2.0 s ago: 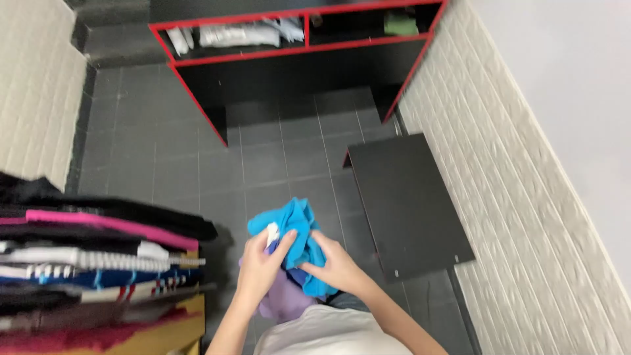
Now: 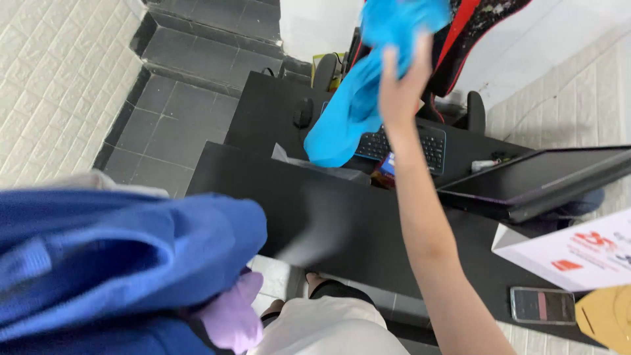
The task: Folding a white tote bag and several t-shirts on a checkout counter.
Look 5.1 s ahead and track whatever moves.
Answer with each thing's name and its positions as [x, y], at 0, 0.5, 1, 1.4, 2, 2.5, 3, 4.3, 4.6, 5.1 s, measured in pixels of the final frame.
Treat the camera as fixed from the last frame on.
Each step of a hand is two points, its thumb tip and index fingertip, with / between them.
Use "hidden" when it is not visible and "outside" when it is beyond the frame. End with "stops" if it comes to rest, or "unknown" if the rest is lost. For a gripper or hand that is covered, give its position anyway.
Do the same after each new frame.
turquoise shirt: [367, 84] [293, 146] stops
dark blue shirt: hidden [224, 138] [349, 98] [370, 153] stops
lavender shirt: hidden [216, 190] [233, 175] [242, 179] [395, 127] [332, 124] [324, 142] stops
purple tank top: hidden [253, 224] [229, 219] [219, 214] [246, 148] [249, 152] [313, 146] [326, 117] stops
white strappy top: hidden [171, 27] [212, 91] [181, 57] [223, 113] [218, 102] [223, 129] [279, 158] [264, 167] [309, 140]
blue and red snack box: [385, 170] [385, 170] [385, 170] [385, 170] [385, 170] [385, 170] [385, 170] [454, 135] [481, 144] [469, 159]
right hand: [390, 43]/[420, 17] [310, 174]/[297, 108] [384, 53]/[381, 33] [306, 143]/[311, 123] [382, 100]/[376, 92] [294, 140]/[303, 100] [345, 120]/[341, 86] [451, 143]/[481, 125] [467, 147]/[496, 137] [390, 140]/[394, 124]

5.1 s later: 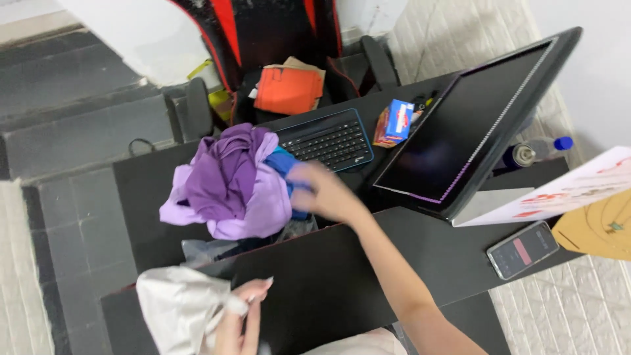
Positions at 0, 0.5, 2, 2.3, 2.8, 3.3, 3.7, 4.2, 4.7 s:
white strappy top: [185, 308] [249, 311] [259, 327] [259, 322] [257, 334] [260, 348] outside [287, 326] [285, 311]
left hand: [256, 299]/[267, 287] outside outside [212, 333]/[211, 327] [196, 327]/[182, 315] [193, 328]/[187, 325] outside outside [338, 286]/[350, 289]
right hand: [293, 201]/[288, 178] [324, 264]/[314, 277] [362, 342]/[367, 324] [308, 312]/[311, 302] [306, 302]/[312, 283] [322, 320]/[323, 314] [366, 344]/[377, 346] [379, 334]/[378, 340] [356, 328]/[368, 320]

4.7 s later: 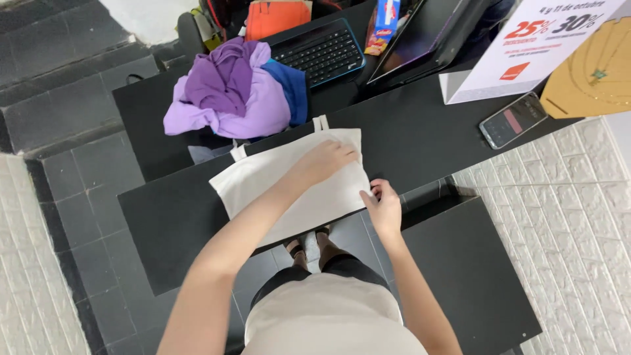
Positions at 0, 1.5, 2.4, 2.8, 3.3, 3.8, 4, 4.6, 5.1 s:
white strappy top: [294, 185] [260, 197] [258, 199] [260, 195] [260, 205] [263, 203] [263, 203] [312, 172] [417, 128]
left hand: [341, 159]/[353, 159] [229, 187]/[214, 188] [219, 194]/[213, 192] [221, 186]/[213, 172] [233, 230]/[235, 226] [257, 229]/[255, 223] [252, 230]/[252, 225] [261, 242]/[261, 233] [286, 214]/[290, 209]
right hand: [362, 194]/[373, 186] [264, 145]/[246, 136] [254, 182]/[260, 175] [250, 166]/[250, 142] [293, 195]/[285, 199] [275, 222]/[269, 221] [276, 225]/[265, 216] [303, 188]/[304, 165] [393, 129]/[423, 112]

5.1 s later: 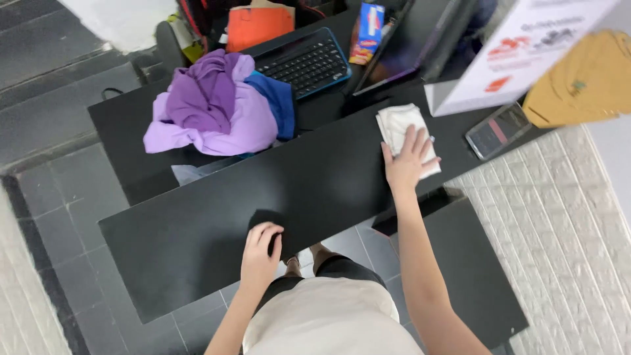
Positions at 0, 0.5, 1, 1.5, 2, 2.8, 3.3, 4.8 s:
purple tank top: [203, 93] [203, 93] [194, 123] [248, 209] [260, 190] [259, 193] [241, 222] [214, 156]
left hand: [278, 236]/[282, 231] [211, 114]/[209, 101] [191, 133]/[163, 109] [153, 282]/[144, 252] [186, 260]/[169, 244] [95, 255]/[108, 250] [112, 252]/[121, 256] outside
right hand: [384, 143]/[413, 126] [300, 201]/[292, 187] [246, 158]/[251, 107] [299, 160]/[294, 167] [339, 181]/[347, 163] [379, 147]/[385, 144] [346, 182]/[342, 169] [411, 90]/[406, 93]

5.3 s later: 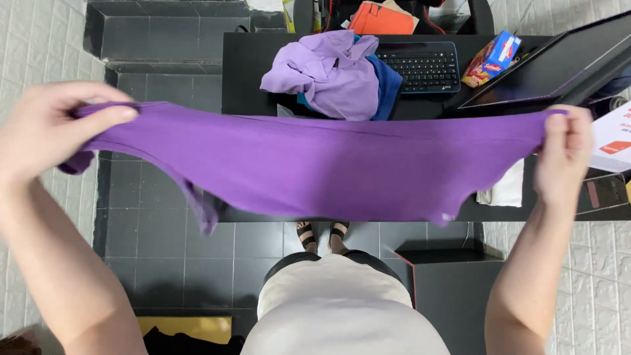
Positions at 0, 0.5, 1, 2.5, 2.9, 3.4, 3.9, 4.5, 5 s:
purple tank top: [320, 166] [342, 165] [340, 163] [339, 168] [334, 167] [339, 163] [342, 161] [342, 174] [337, 167]
left hand: [132, 114]/[138, 109] [273, 136]/[262, 114] [258, 186]/[243, 169] [234, 143]/[230, 143] [222, 143]/[214, 131] [256, 116]/[255, 118] [290, 143]/[291, 121] [268, 126]/[264, 124] [245, 181]/[235, 166]
right hand: [555, 115]/[548, 115] [440, 142]/[450, 126] [426, 187]/[448, 183] [454, 115]/[452, 112] [437, 147]/[448, 134] [446, 121]/[454, 117] [404, 155]/[416, 133] [433, 135]/[439, 131] [425, 166]/[435, 146]

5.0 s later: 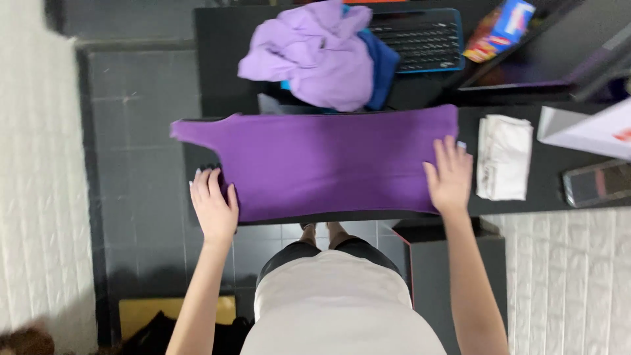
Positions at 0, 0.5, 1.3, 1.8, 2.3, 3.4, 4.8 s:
purple tank top: [330, 163] [322, 168] [332, 165] [336, 165] [338, 168] [326, 181] [338, 176]
left hand: [231, 185]/[219, 170] [175, 219]/[175, 203] [257, 219]/[252, 210] [248, 206]/[247, 200] [252, 186]/[234, 173] [222, 172]/[210, 160] [238, 179]/[236, 171]
right hand: [425, 160]/[436, 139] [420, 183]/[421, 163] [452, 213]/[447, 207] [461, 190]/[461, 183] [449, 170]/[461, 158] [442, 168]/[433, 152] [265, 176]/[250, 175]

